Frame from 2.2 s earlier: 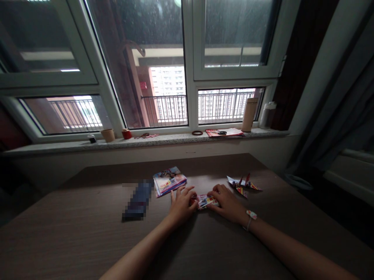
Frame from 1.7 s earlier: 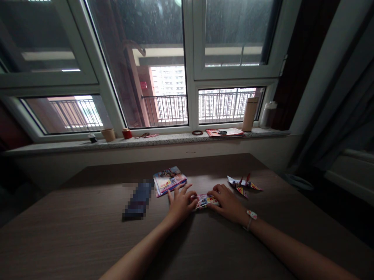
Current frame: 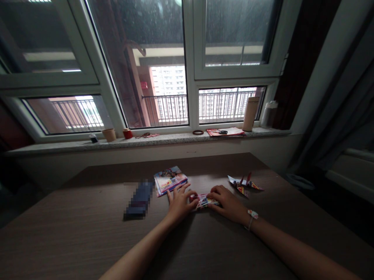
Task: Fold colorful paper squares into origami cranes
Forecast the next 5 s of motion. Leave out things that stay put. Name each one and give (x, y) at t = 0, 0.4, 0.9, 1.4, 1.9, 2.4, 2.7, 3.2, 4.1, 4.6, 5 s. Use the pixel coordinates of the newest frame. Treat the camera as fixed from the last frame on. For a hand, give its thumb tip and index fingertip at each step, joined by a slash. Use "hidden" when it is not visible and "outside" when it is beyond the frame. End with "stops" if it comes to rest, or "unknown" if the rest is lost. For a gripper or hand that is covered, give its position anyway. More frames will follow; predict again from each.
left hand: (198, 201)/(198, 197) (197, 201)/(198, 196) (197, 201)/(197, 197) (197, 201)/(198, 197) (197, 201)/(198, 197) (196, 201)/(198, 197) (196, 200)/(198, 197) (197, 201)/(197, 197) (198, 205)/(197, 199) (202, 208)/(197, 200) (203, 210)/(197, 199)

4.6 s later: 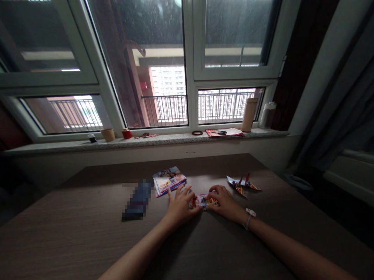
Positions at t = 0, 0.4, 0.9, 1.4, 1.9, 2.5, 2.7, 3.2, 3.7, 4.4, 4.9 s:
right hand: (206, 209)/(205, 200) (206, 210)/(206, 199) (208, 210)/(204, 197) (217, 209)/(207, 197) (226, 210)/(209, 197) (223, 196)/(214, 190) (219, 193)/(215, 195) (211, 195)/(211, 194) (209, 206)/(208, 194) (207, 205)/(206, 196) (208, 215)/(207, 196)

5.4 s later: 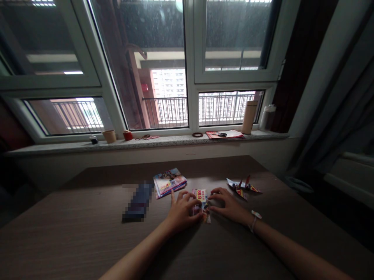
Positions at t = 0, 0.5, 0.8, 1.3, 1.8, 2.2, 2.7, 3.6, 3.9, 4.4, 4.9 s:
right hand: (210, 208)/(208, 200) (209, 206)/(208, 206) (208, 199)/(206, 199) (210, 196)/(205, 191) (209, 196)/(204, 189) (207, 202)/(204, 193) (209, 214)/(205, 194) (210, 217)/(206, 201) (211, 205)/(207, 203) (209, 202)/(205, 192) (208, 201)/(205, 190)

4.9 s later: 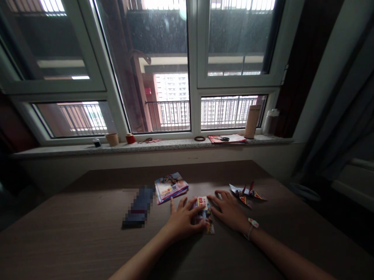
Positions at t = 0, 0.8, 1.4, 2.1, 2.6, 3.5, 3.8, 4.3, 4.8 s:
right hand: (211, 208)/(208, 196) (211, 218)/(210, 218) (211, 214)/(209, 212) (211, 219)/(208, 209) (215, 235)/(207, 206) (213, 211)/(209, 209) (213, 207)/(207, 198) stops

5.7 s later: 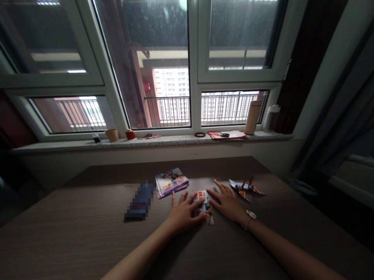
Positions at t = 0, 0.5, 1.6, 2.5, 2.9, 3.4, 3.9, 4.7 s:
left hand: (207, 217)/(206, 200) (204, 211)/(201, 198) (201, 212)/(202, 201) (194, 205)/(189, 183) (192, 204)/(188, 182) (190, 203)/(195, 196) (201, 215)/(202, 202) (205, 218)/(203, 202)
right hand: (210, 200)/(208, 189) (212, 201)/(208, 192) (210, 209)/(207, 205) (216, 198)/(213, 200) (219, 194)/(213, 188) (214, 205)/(206, 204) (211, 210)/(206, 205) (211, 220)/(205, 206)

